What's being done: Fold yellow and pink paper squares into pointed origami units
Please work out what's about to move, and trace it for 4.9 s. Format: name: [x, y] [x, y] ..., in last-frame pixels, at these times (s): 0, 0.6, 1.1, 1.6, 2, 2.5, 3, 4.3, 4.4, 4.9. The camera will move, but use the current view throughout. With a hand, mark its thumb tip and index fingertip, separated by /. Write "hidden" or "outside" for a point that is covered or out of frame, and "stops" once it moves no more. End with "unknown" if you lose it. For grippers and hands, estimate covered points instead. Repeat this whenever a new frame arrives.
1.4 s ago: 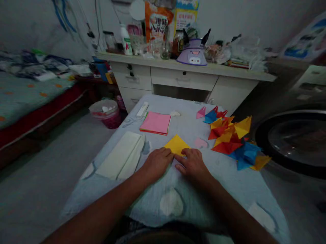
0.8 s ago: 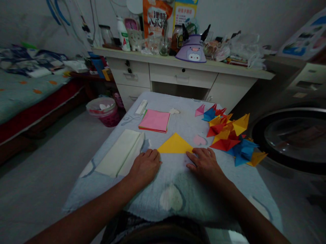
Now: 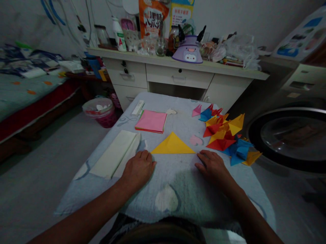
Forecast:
yellow origami paper sheet: [173, 145] [175, 144] [175, 145] [177, 145] [177, 145] [180, 145] [179, 141] [181, 146] stops
left hand: [153, 162]/[150, 160] [168, 152]/[167, 134] [164, 151]/[167, 133] [166, 150]/[171, 138] [167, 149]/[170, 146] [163, 150]/[170, 150] [166, 155]/[170, 151] [166, 151]/[169, 152] stops
right hand: [197, 163]/[197, 155] [186, 151]/[187, 139] [187, 153]/[186, 140] [189, 154]/[186, 147] [187, 153]/[185, 144] [193, 158]/[187, 142] [191, 155]/[185, 150] [189, 160]/[183, 154] [188, 159]/[182, 156] [187, 162]/[181, 158]

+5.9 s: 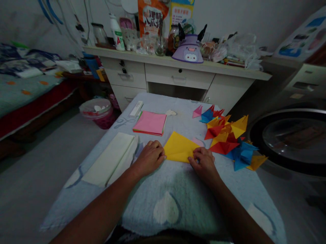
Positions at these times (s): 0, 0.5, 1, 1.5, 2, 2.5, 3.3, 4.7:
left hand: [164, 156]/[163, 158] [164, 156]/[162, 157] [177, 166]/[180, 164] [176, 169]/[180, 163] [177, 170]/[182, 164] [176, 168]/[181, 163] [160, 169]/[159, 163] [170, 176]/[172, 162]
right hand: [190, 156]/[193, 162] [190, 156]/[194, 161] [189, 156]/[193, 160] [190, 156]/[193, 159] [191, 155]/[193, 153] [185, 161]/[179, 161] [171, 177]/[171, 158] [192, 178]/[192, 163]

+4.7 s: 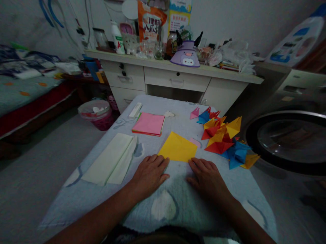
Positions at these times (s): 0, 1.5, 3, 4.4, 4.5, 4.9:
left hand: [168, 176]/[170, 161] [167, 174]/[170, 161] [172, 165]/[178, 165] [158, 161]/[159, 161] stops
right hand: [189, 177]/[189, 163] [193, 172]/[189, 163] [198, 155]/[194, 146] [184, 163]/[183, 163] [185, 161]/[185, 163] [185, 160]/[188, 164]

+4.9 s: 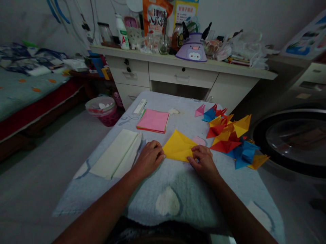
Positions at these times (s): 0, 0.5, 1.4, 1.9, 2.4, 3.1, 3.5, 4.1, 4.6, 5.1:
left hand: [163, 156]/[163, 157] [163, 154]/[162, 155] [179, 172]/[183, 162] [179, 172]/[183, 163] [174, 172]/[178, 161] [160, 170]/[160, 159] [164, 169]/[168, 160] stops
right hand: [189, 157]/[192, 162] [189, 158]/[192, 161] [190, 156]/[193, 159] [190, 158]/[186, 155] [184, 163]/[179, 160] [173, 172]/[171, 156] [170, 175]/[168, 157] [187, 177]/[187, 162] [197, 178]/[195, 164] [189, 160]/[191, 153]

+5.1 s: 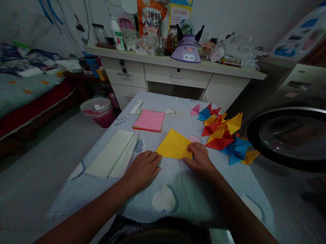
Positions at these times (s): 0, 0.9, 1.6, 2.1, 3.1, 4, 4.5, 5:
left hand: [159, 168]/[162, 160] [162, 174]/[165, 158] [168, 161]/[174, 150] [184, 154]/[186, 155] [159, 153]/[162, 155] [163, 157]/[164, 156] [162, 156]/[162, 156] [161, 153]/[161, 155]
right hand: [185, 158]/[187, 151] [186, 157]/[191, 138] [189, 157]/[190, 154] [186, 157]/[188, 155] [190, 159]/[182, 156] [185, 156]/[182, 156] [187, 154]/[187, 154] [187, 152]/[189, 155]

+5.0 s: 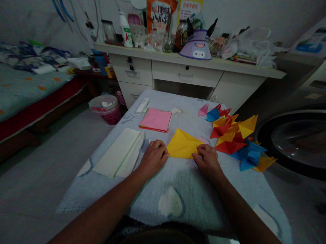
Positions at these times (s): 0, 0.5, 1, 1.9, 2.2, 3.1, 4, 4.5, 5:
left hand: [167, 154]/[167, 156] [166, 158]/[167, 154] [164, 155]/[165, 155] [182, 172]/[187, 168] [181, 175]/[186, 164] [181, 175]/[186, 162] [181, 175]/[186, 162] [182, 175]/[185, 161] [172, 175]/[174, 160]
right hand: [194, 154]/[196, 158] [193, 162]/[192, 160] [192, 159]/[193, 162] [191, 157]/[196, 160] [193, 157]/[197, 160] [195, 156]/[198, 159] [191, 160]/[190, 160] [189, 164]/[184, 162] [185, 167]/[182, 161]

